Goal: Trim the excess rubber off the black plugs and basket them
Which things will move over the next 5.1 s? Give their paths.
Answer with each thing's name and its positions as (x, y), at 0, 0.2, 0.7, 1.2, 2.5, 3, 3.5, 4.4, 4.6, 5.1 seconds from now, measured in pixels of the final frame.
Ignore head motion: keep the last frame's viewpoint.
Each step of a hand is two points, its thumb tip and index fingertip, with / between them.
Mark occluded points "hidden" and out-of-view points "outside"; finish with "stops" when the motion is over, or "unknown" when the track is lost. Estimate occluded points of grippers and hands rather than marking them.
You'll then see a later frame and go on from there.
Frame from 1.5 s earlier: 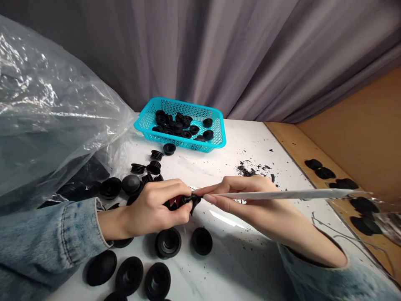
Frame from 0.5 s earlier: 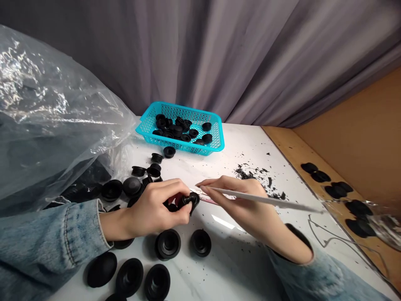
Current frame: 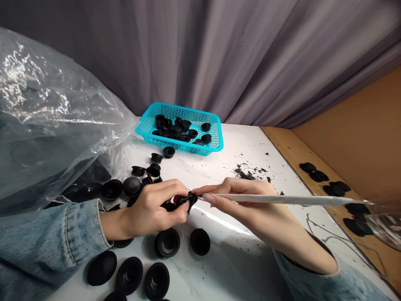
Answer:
white-wrapped craft knife: (276, 199) (275, 200) (266, 232) (260, 182) (269, 183) (260, 188) (244, 182) (265, 215) (263, 216) (263, 208)
black ribbed rubber plug: (189, 201) (189, 202) (188, 205) (188, 201) (190, 186) (190, 194) (187, 197) (181, 199) stops
left hand: (186, 200)/(190, 204) (187, 201)/(190, 206) (187, 202)/(190, 205) (185, 201)/(187, 203) (192, 192)/(187, 177) (189, 198)/(192, 189) (186, 195)/(189, 194) (182, 196)/(186, 197) stops
right hand: (204, 196)/(214, 212) (204, 197)/(218, 213) (202, 206)/(191, 203) (208, 188)/(217, 202) (209, 182)/(218, 199) (204, 188)/(211, 203) (202, 187)/(213, 198) (199, 200)/(197, 204) (201, 202)/(192, 203) (201, 201)/(195, 204)

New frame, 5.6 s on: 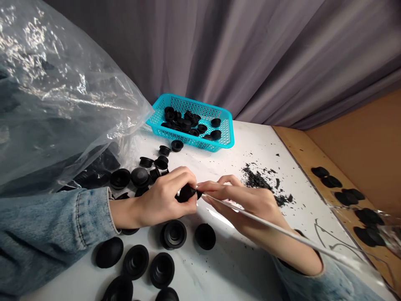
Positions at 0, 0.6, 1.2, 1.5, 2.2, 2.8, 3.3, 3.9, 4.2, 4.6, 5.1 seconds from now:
white-wrapped craft knife: (276, 227) (275, 185) (293, 272) (257, 269) (278, 196) (305, 217) (285, 201) (283, 211) (286, 233) (294, 203) (282, 201)
black ribbed rubber plug: (189, 193) (192, 193) (214, 189) (206, 196) (204, 191) (204, 192) (202, 197) (201, 204) stops
left hand: (192, 192)/(197, 194) (194, 193)/(198, 192) (200, 180)/(188, 194) (210, 212)/(209, 189) (202, 198)/(211, 185) (207, 202)/(208, 185) (208, 204)/(191, 199) (206, 204)/(185, 204) (205, 204)/(185, 203) (204, 205)/(187, 205) (205, 201)/(188, 202)
right hand: (210, 199)/(201, 200) (212, 181)/(216, 191) (228, 211)/(224, 216) (220, 220)/(212, 224) (227, 189)/(232, 203) (224, 200)/(225, 202) (217, 194)/(230, 208) (214, 200)/(224, 213) (214, 204)/(215, 213) (221, 183)/(222, 189) (216, 197)/(230, 210)

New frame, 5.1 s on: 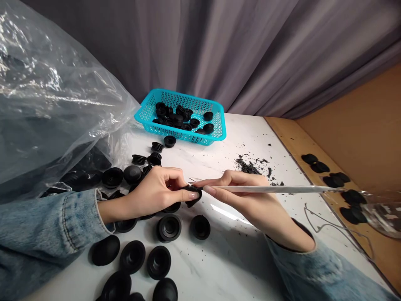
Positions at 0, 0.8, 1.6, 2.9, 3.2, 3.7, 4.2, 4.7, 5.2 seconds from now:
white-wrapped craft knife: (266, 189) (249, 192) (251, 175) (261, 176) (305, 180) (225, 209) (272, 242) (242, 253) (238, 251)
pink thread snips: (196, 181) (196, 181) (196, 181) (196, 181) (196, 181) (207, 185) (230, 187) (211, 203) (209, 202)
black ribbed rubber plug: (193, 196) (196, 204) (197, 186) (200, 182) (196, 179) (195, 183) (190, 187) (190, 193) (189, 195)
left hand: (197, 194)/(180, 197) (198, 199)/(181, 203) (201, 197)/(189, 187) (198, 188)/(206, 170) (191, 173)/(206, 168) (195, 183)/(203, 176) (193, 190)/(206, 177) (190, 192)/(210, 187) (194, 195)/(210, 191)
right hand: (206, 189)/(220, 202) (208, 176)/(207, 183) (214, 179)/(222, 187) (218, 177)/(225, 188) (230, 166)/(230, 172) (211, 191)/(202, 182) (233, 199)/(231, 185) (216, 213)/(213, 196) (216, 213)/(215, 196)

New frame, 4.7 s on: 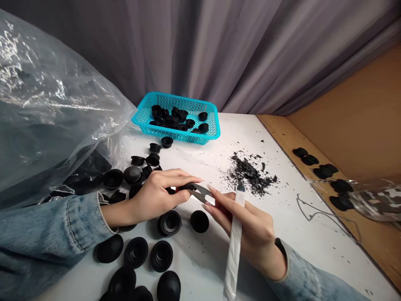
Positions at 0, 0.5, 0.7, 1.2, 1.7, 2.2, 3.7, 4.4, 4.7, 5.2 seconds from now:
white-wrapped craft knife: (236, 238) (233, 237) (231, 235) (238, 241) (236, 241) (235, 239) (221, 209) (241, 212) (278, 210) (272, 201)
pink thread snips: (207, 197) (206, 196) (206, 196) (209, 199) (208, 199) (208, 199) (210, 188) (220, 180) (229, 174) (223, 170)
black ribbed rubber plug: (187, 188) (186, 190) (187, 189) (188, 187) (186, 188) (185, 188) (156, 109) stops
black ribbed rubber plug: hidden hidden hidden hidden hidden hidden hidden (185, 180) (185, 182) (199, 183)
right hand: (212, 205)/(208, 190) (212, 206)/(210, 189) (214, 206)/(213, 193) (216, 205)/(216, 192) (215, 206)/(213, 191) (216, 206)/(215, 193) (208, 192)/(205, 186) (216, 184)/(210, 181) (207, 181)/(209, 192) (204, 177)/(212, 186)

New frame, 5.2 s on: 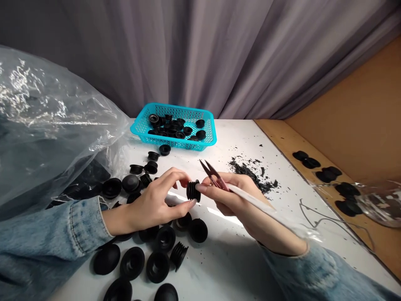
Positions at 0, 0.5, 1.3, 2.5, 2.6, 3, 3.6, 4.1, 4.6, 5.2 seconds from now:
white-wrapped craft knife: (263, 207) (207, 189) (237, 232) (275, 190) (272, 197) (269, 205) (254, 196) (252, 215) (231, 210) (245, 181)
pink thread snips: (215, 177) (202, 181) stops
black ribbed rubber plug: (194, 191) (189, 192) (189, 199) (182, 202) (183, 203) (182, 204) (180, 204) (180, 203) (182, 214) (184, 201)
left hand: (190, 200)/(190, 185) (185, 200)/(188, 186) (187, 204)/(189, 193) (181, 199)/(181, 200) (181, 200)/(182, 200) (181, 202)/(183, 202) (181, 200)/(185, 204) (181, 199)/(185, 203) (184, 206)/(188, 212) (181, 204)/(188, 197)
right hand: (197, 185)/(206, 193) (199, 185)/(207, 185) (193, 188)/(203, 208) (205, 183)/(209, 188) (201, 193)/(209, 204) (199, 202)/(207, 217) (196, 199)/(204, 212) (195, 198)/(191, 209) (196, 191)/(188, 195) (203, 191)/(217, 204)

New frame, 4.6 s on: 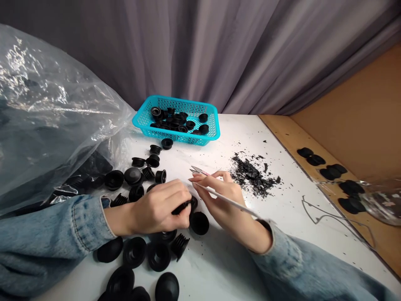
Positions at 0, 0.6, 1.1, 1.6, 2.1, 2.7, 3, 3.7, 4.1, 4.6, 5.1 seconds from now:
white-wrapped craft knife: (233, 203) (250, 175) (244, 170) (248, 175) (270, 187) (276, 190) (276, 188) (284, 229) (276, 191) (264, 177) (267, 180)
black ribbed rubber plug: (184, 207) (187, 194) (191, 189) (186, 195) (189, 203) (190, 206) (191, 206) (189, 201) (190, 201) stops
left hand: (186, 198)/(190, 205) (183, 196)/(190, 190) (187, 193)/(190, 183) (201, 210)/(176, 199) (199, 214)/(175, 214) (197, 218)/(173, 220) (197, 218)/(174, 221) (198, 208)/(173, 215) (199, 211)/(169, 212) (198, 214)/(171, 212) (199, 214)/(170, 209)
right hand: (198, 184)/(190, 188) (206, 184)/(220, 197) (208, 178)/(217, 186) (202, 185)/(213, 194) (204, 197)/(217, 210) (205, 198)/(214, 211) (205, 198)/(212, 211) (205, 200)/(192, 201) (204, 195)/(218, 210) (205, 192)/(221, 204) (205, 196)/(222, 207)

